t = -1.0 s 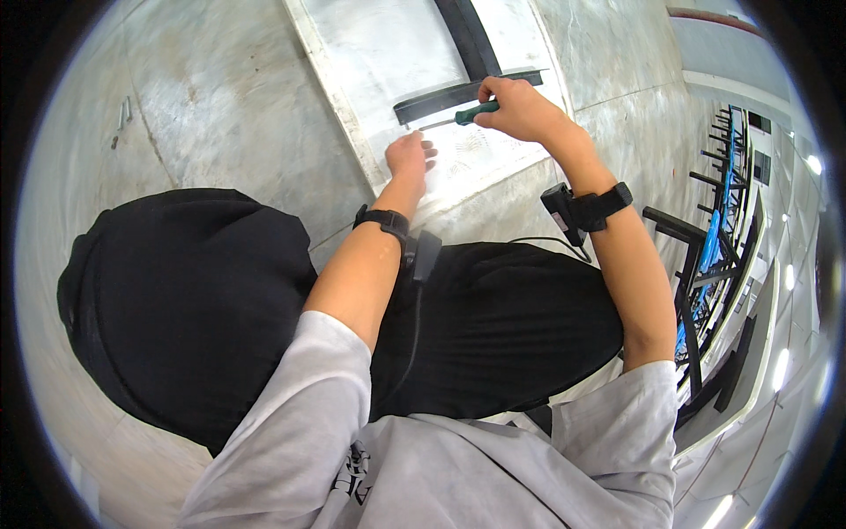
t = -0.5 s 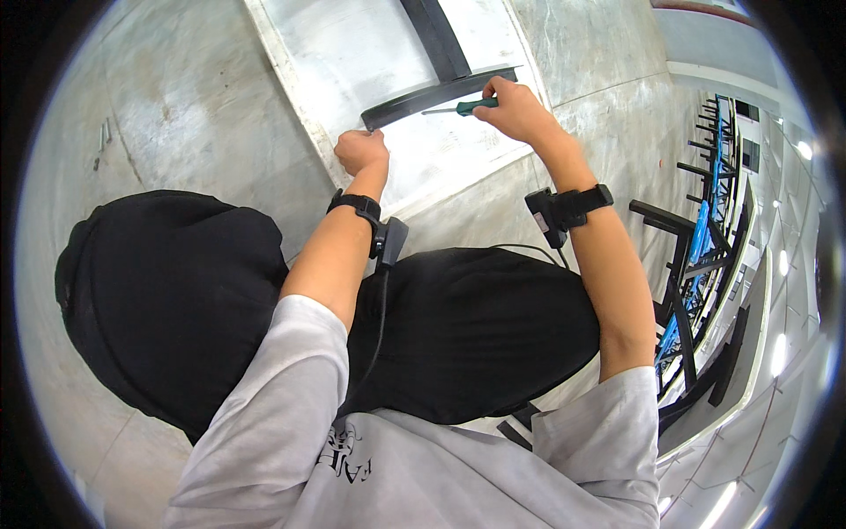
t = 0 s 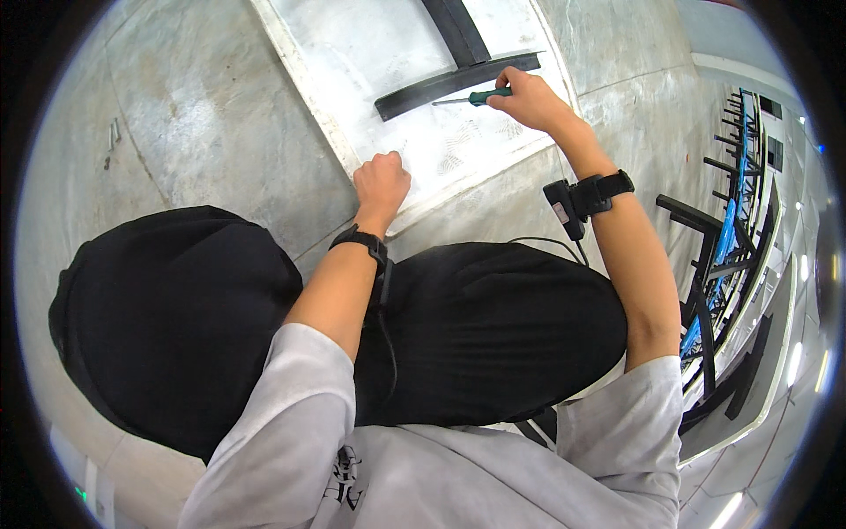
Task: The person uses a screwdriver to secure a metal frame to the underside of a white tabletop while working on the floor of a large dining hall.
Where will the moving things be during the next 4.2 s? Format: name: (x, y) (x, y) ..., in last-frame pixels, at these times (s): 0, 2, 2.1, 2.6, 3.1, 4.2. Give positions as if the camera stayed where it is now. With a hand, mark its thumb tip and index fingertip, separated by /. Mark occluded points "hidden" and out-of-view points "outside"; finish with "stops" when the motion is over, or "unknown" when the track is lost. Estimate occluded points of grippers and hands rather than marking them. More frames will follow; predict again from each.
green-handled screwdriver: (478, 98) (499, 88) (477, 92) (473, 91) (470, 91) (465, 84)
left hand: (399, 171)/(393, 169) (557, 142)/(561, 158) (530, 138)/(537, 150) (475, 126)/(460, 93) (472, 126)/(460, 93) (459, 127)/(460, 112)
right hand: (491, 97)/(503, 84) (477, 96)/(481, 92) (487, 95)/(494, 92) (488, 97)/(495, 94) (488, 98)/(494, 92) (466, 79)/(473, 93)

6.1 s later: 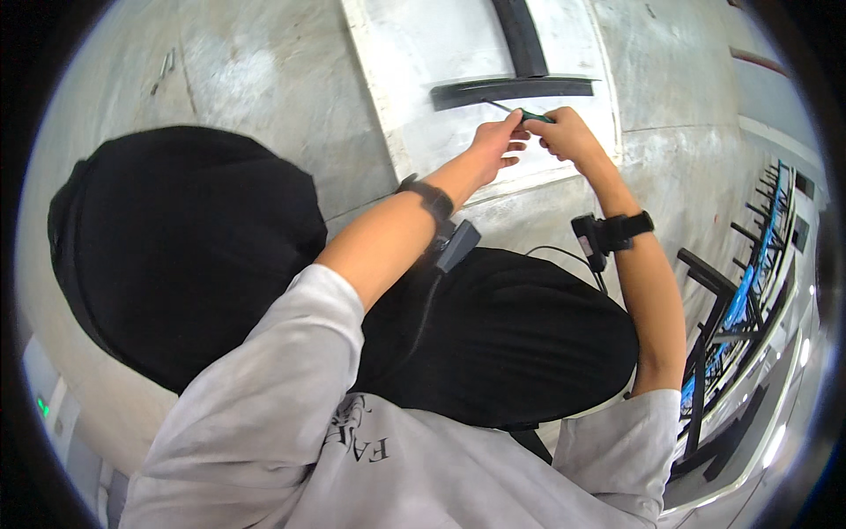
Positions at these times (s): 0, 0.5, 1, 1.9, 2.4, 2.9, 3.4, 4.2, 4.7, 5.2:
right hand: (533, 126)/(540, 136) (536, 107)/(551, 138) (541, 123)/(545, 113) (542, 106)/(553, 126) (542, 111)/(551, 130) (540, 114)/(545, 112) (531, 121)/(540, 100) (545, 111)/(557, 106) stops

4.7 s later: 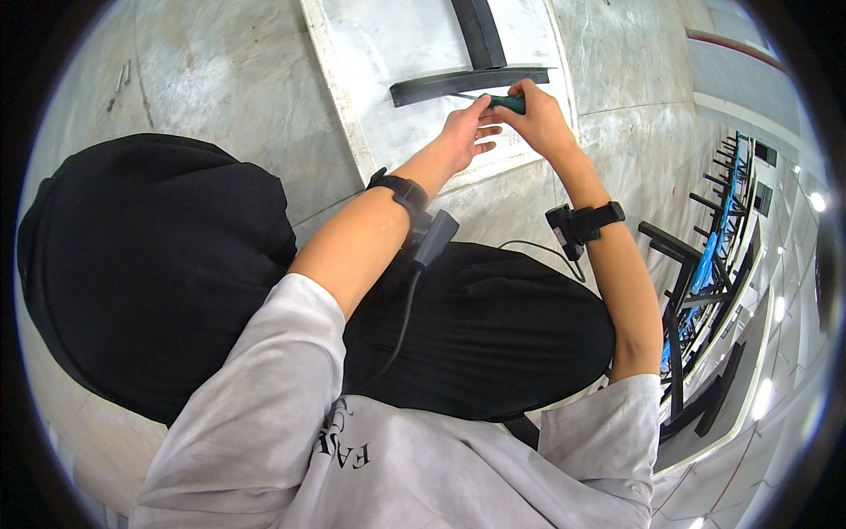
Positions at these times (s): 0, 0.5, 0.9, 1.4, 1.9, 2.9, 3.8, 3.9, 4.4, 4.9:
green-handled screwdriver: (493, 101) (490, 102) (495, 99) (494, 97) (497, 107) (497, 112) (496, 114) (500, 112) (518, 108) (542, 109)
white tabletop with black metal frame: (436, 66) (436, 66) (436, 66) (436, 66) (436, 66) (436, 66) outside outside (448, 12) (438, 13)
left hand: (488, 99)/(502, 115) (488, 100)/(501, 115) (488, 99)/(499, 115) (460, 108)/(479, 117) (436, 109)/(451, 115) (395, 165)/(385, 151) (347, 172)/(337, 176) (349, 169)/(337, 175) (340, 165)/(337, 170) (336, 162)/(328, 171)
right hand: (502, 101)/(516, 91) (503, 105)/(515, 97) (507, 102)/(517, 89) (512, 101)/(518, 92) (525, 109)/(527, 102) (510, 110)/(512, 105) (508, 126)/(510, 121) (510, 122)/(513, 117) (528, 119)/(537, 124) (550, 115)/(561, 127)

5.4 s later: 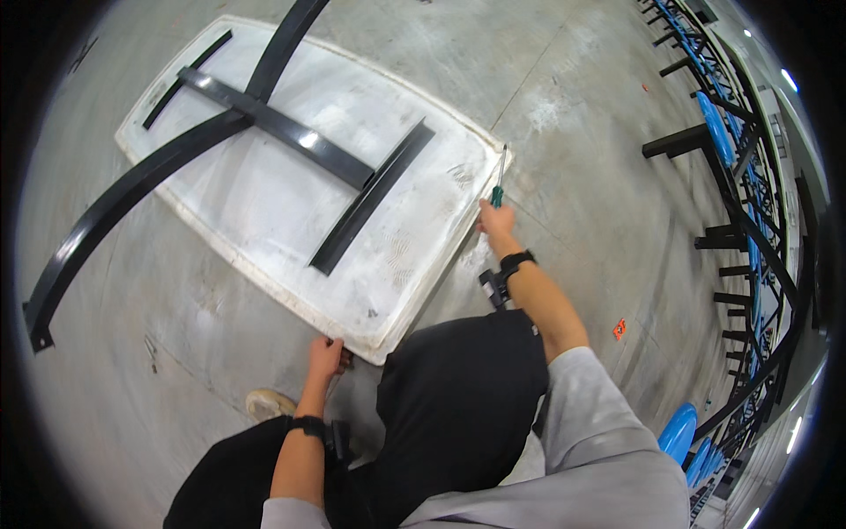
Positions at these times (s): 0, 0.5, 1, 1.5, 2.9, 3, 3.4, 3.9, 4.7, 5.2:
green-handled screwdriver: (498, 190) (506, 157) (496, 144) (490, 150) (449, 165) (447, 166) (450, 165) (433, 164) stops
white tabletop with black metal frame: (304, 159) (293, 155) (288, 155) (302, 175) (334, 175) stops
left hand: (341, 340)/(341, 351) (339, 350)/(341, 361) (346, 355)/(343, 366) (342, 313)/(339, 332) (437, 167)/(446, 174) (437, 167)/(443, 174) (441, 168)/(446, 173) (422, 176)/(439, 182) (429, 189)/(438, 192) (431, 161)/(445, 164)
right hand: (479, 200)/(482, 211) (503, 169)/(510, 155) (498, 159)/(500, 153) (491, 165)/(494, 162) (459, 168)/(466, 162) (459, 168)/(466, 163) (461, 170)/(469, 163) (440, 166)/(452, 169) (433, 161)/(439, 157) (435, 151)/(439, 149)

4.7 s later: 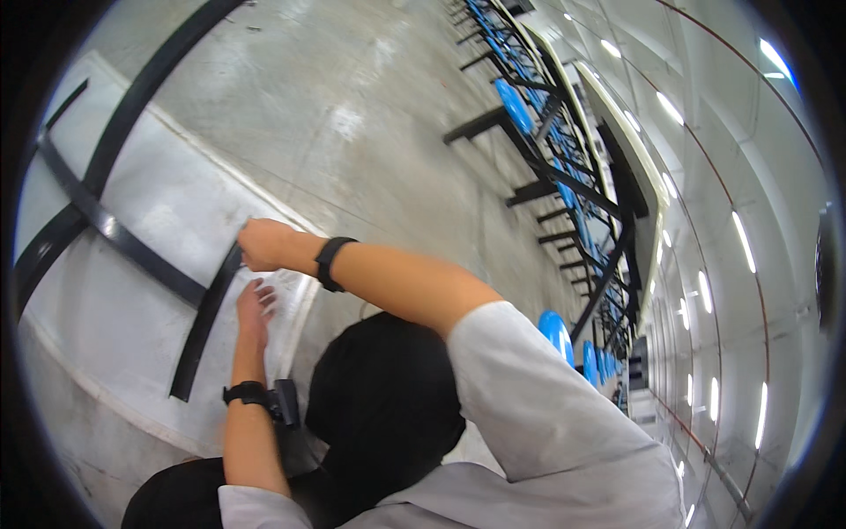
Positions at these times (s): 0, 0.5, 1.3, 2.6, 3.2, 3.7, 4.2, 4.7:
green-handled screwdriver: (243, 262) (247, 261) (261, 260) (242, 271) (239, 260) (247, 257) (242, 258) (240, 256)
left hand: (254, 282)/(263, 280) (250, 257)/(265, 255) (258, 257)/(274, 261) (237, 257)/(251, 257) (229, 259)/(245, 258) (235, 260)/(251, 259) stops
right hand: (253, 259)/(258, 252) (252, 249)/(257, 244) (282, 261)/(281, 256) (257, 270)/(258, 265) (245, 265)/(252, 260) (250, 266)/(259, 257) (247, 261)/(262, 260) (247, 270)/(250, 247)

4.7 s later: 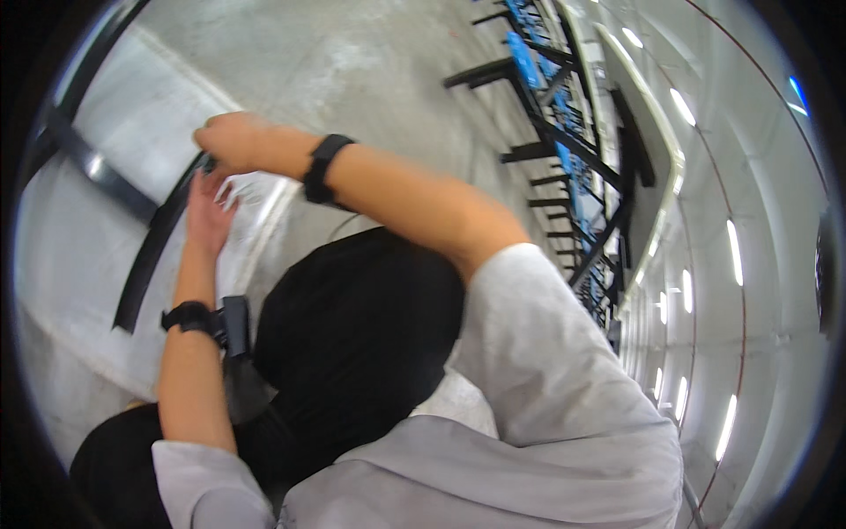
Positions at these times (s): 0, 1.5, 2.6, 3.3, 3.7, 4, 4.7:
green-handled screwdriver: (209, 164) (224, 156) (229, 145) (231, 148) (236, 138) (234, 140) (232, 150)
left hand: (203, 172)/(224, 170) (214, 165)/(238, 162) (230, 142)/(248, 143) (233, 147)/(251, 147) (226, 147)/(251, 144) (225, 149)/(252, 145) (219, 172)/(240, 168)
right hand: (214, 179)/(222, 154) (227, 159)/(227, 134) (231, 117)/(252, 132) (230, 140)/(244, 134) (226, 141)/(243, 130) (231, 141)/(238, 121) (232, 149)/(246, 136)

